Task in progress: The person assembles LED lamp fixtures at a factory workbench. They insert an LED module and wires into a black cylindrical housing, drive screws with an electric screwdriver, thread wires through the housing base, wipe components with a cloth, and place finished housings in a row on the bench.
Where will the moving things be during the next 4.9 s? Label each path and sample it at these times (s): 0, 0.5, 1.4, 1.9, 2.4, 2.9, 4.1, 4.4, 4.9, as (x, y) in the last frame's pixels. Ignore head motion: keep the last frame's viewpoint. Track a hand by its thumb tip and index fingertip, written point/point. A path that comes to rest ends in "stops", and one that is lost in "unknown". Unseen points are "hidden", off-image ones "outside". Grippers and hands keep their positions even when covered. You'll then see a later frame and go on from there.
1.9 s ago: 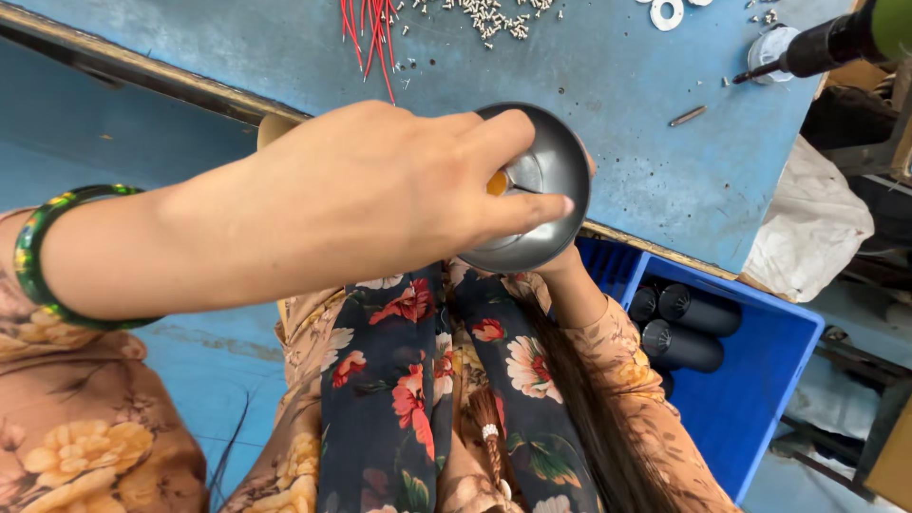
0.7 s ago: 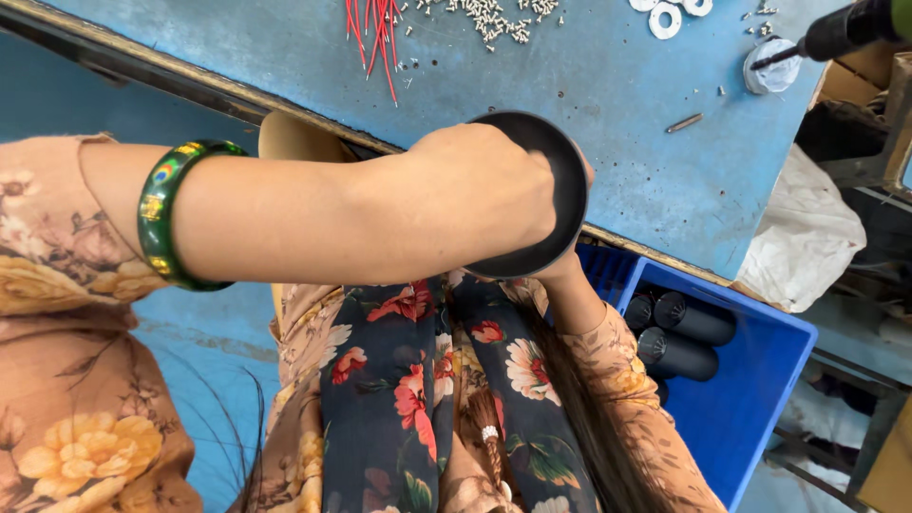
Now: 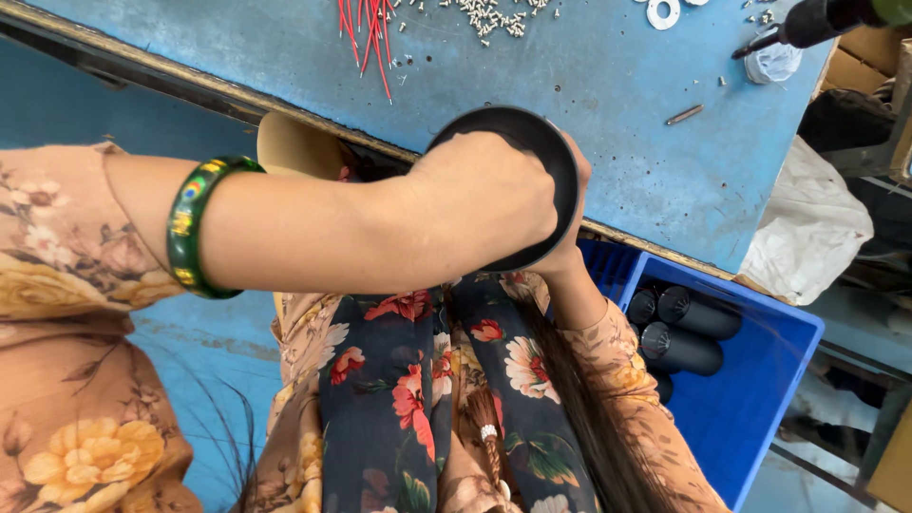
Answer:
black cylindrical lamp housing: (513, 190) (518, 173) (522, 173) (539, 188) (527, 177) stops
left hand: (485, 229)/(505, 206) (481, 180)/(503, 156) (491, 195)/(499, 176) (473, 173)/(514, 141) (487, 191)/(488, 184) (496, 192)/(499, 181) (495, 190)/(503, 177) (490, 194)/(498, 180) (503, 192)/(506, 181)
right hand: (469, 256)/(553, 144) (466, 224)/(561, 125) (470, 230)/(554, 123) (476, 225)/(557, 132) (473, 228)/(568, 133) (480, 225)/(562, 128) (474, 228)/(556, 128) (468, 233)/(560, 130) (466, 232)/(560, 138)

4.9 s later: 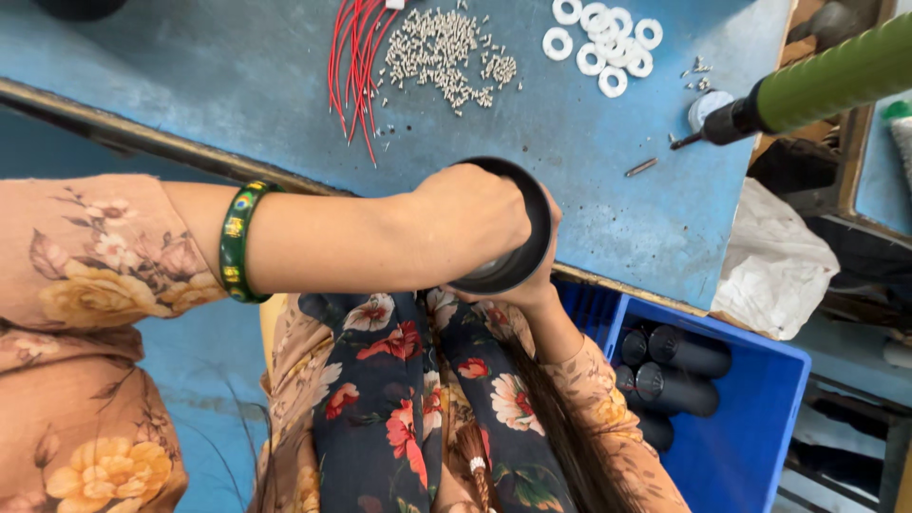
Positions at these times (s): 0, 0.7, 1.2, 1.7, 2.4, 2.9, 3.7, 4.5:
black cylindrical lamp housing: (496, 227) (493, 223) (496, 234) (485, 237) (566, 149) (557, 164) (573, 143) (593, 124)
black cylindrical lamp housing: hidden hidden hidden hidden hidden outside outside (460, 183)
white plastic LED holder ring: hidden hidden hidden hidden hidden hidden outside (444, 175)
left hand: (478, 242)/(481, 232) (479, 241)/(483, 227) (464, 247)/(474, 228) (470, 270)/(479, 257) unknown
right hand: (447, 280)/(527, 192) (448, 278)/(529, 187) (451, 279)/(524, 188) (445, 300)/(520, 201) (518, 191)/(603, 146) (513, 202)/(570, 161) (528, 183)/(598, 144) (539, 165)/(623, 138)

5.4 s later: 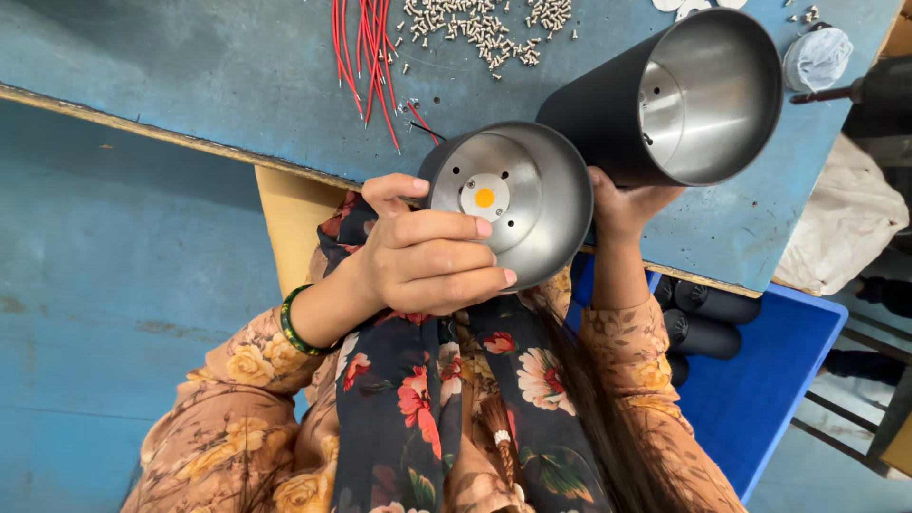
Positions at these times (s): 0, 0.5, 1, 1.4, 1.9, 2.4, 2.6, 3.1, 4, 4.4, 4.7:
black cylindrical lamp housing: (663, 103) (662, 103) (663, 102) (664, 102) (738, 18) outside outside outside hidden hidden hidden
black cylindrical lamp housing: (506, 204) (507, 205) (507, 203) (508, 203) (509, 200) (510, 195) (508, 192) (591, 138) (624, 151) (634, 146) (631, 147)
green electric screwdriver: (876, 88) (876, 88) (876, 88) (876, 88) (876, 88) (876, 88) (876, 88) outside outside outside outside
white plastic LED holder ring: (484, 197) (485, 198) (485, 196) (485, 196) (488, 193) (489, 189) (489, 187) (521, 179) (588, 164) stops
left hand: (498, 271)/(504, 278) (505, 278)/(505, 279) (504, 276)/(504, 276) (506, 277)/(503, 277) (516, 272)/(509, 274) (523, 274)/(513, 267) (515, 275)/(507, 265) (607, 221)/(607, 207) (622, 236)/(631, 100) (626, 238)/(642, 84) (622, 238)/(630, 93)
right hand: (592, 177)/(692, 136) (590, 179)/(691, 138) (591, 180)/(692, 140) (589, 181)/(691, 143) (696, 77)/outside outside outside outside outside outside outside

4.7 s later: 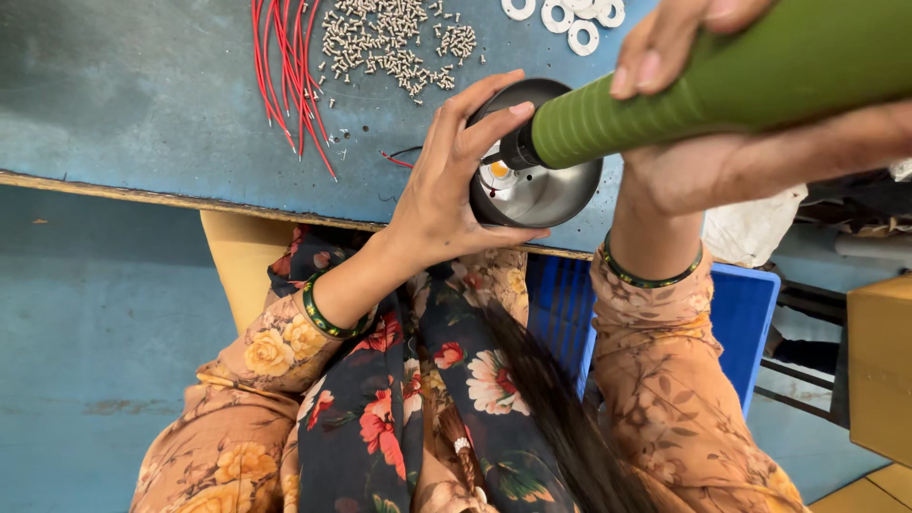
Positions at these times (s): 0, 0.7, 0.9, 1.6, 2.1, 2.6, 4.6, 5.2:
black cylindrical lamp housing: (532, 154) (535, 159) (535, 159) (534, 157) (527, 160) (528, 158) (556, 172) (556, 172)
green electric screwdriver: (727, 78) (743, 105) (764, 125) (750, 131) (734, 138) (733, 139) (794, 105) (850, 94)
white plastic LED holder ring: (499, 170) (503, 172) (503, 173) (502, 170) (498, 171) (499, 171) (559, 227) hidden
left hand: (544, 235)/(515, 110) (545, 233)/(523, 109) (543, 235)/(524, 114) (544, 233)/(524, 125) (544, 231)/(522, 127) (544, 231)/(523, 130) (567, 397)/(598, 364) (491, 167)/(498, 164)
right hand: outside/(721, 39) outside/(910, 64) outside/(889, 95) outside/(820, 70) outside/(810, 81) outside/(800, 84) outside/(868, 62) (814, 165)/(889, 96)

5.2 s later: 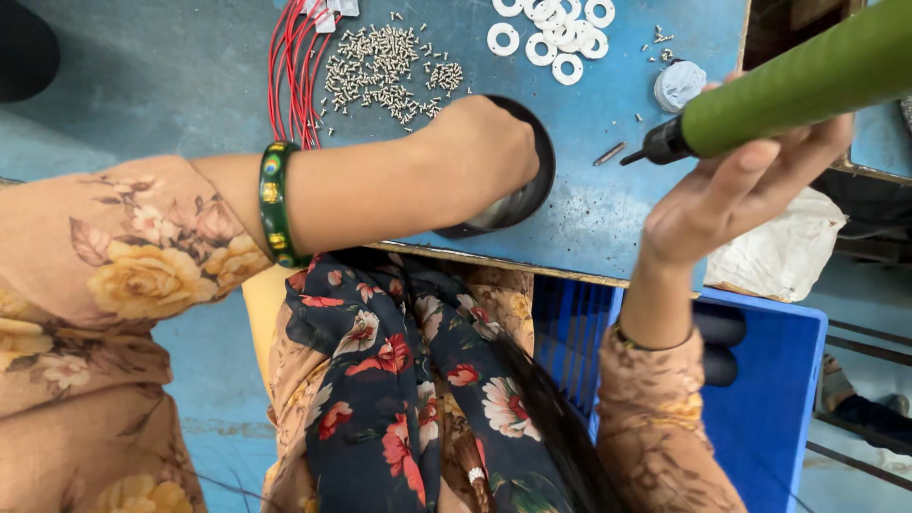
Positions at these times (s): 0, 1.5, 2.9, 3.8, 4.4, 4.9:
black cylindrical lamp housing: (496, 168) (497, 171) (491, 181) (519, 157) (491, 175) (502, 197)
green electric screwdriver: (791, 86) (762, 6) stops
white plastic LED holder ring: hidden (363, 16) (465, 3) stops
left hand: (471, 181)/(479, 179) (323, 21)/(388, 5) (397, 28)/(384, 9) (388, 193)/(384, 179) (408, 247)/(419, 227) (435, 212)/(451, 199)
right hand: (757, 152)/(829, 83) (568, 177)/(587, 152) (542, 182)/(565, 154) (542, 207)/(526, 155) (508, 246)/(497, 182) (488, 290)/(489, 211)

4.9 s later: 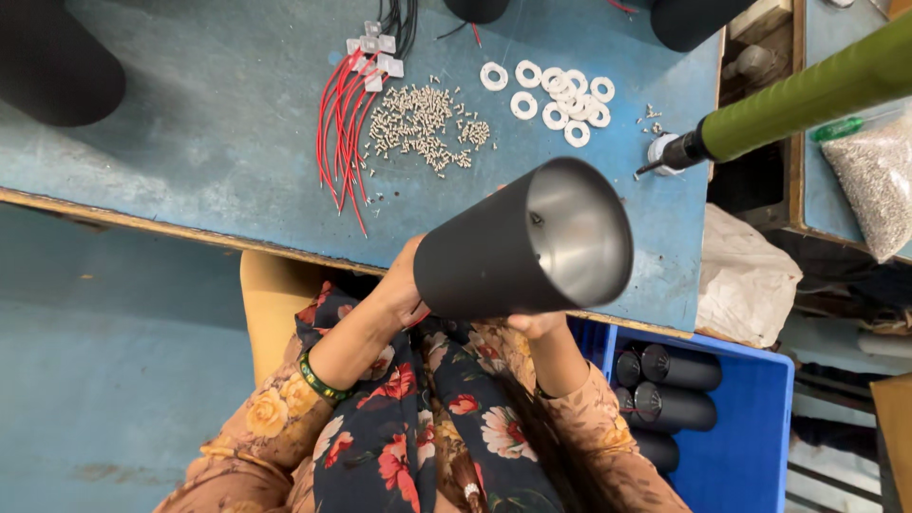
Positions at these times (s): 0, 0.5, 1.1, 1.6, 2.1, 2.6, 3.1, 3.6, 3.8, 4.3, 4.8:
black cylindrical lamp housing: (522, 242) (494, 312) (492, 323) (480, 333) (486, 333) (496, 233) (488, 216) (479, 219) (473, 214) stops
left hand: (460, 252)/(475, 241) (436, 287)/(452, 288) (432, 288)/(446, 289) (430, 312)/(444, 311) (429, 293)/(440, 290) (401, 252)/(409, 228) (473, 220)/(473, 210) (472, 220)/(466, 216) (470, 220)/(463, 211) (459, 219)/(451, 211) (457, 214)/(452, 210)
right hand: (511, 327)/(511, 254) (508, 387)/(507, 298) (505, 404)/(513, 304) (503, 413)/(517, 305) (498, 417)/(521, 300) (473, 289)/(538, 188) (467, 275)/(521, 175) (466, 277)/(515, 170) (462, 271)/(514, 166) stops

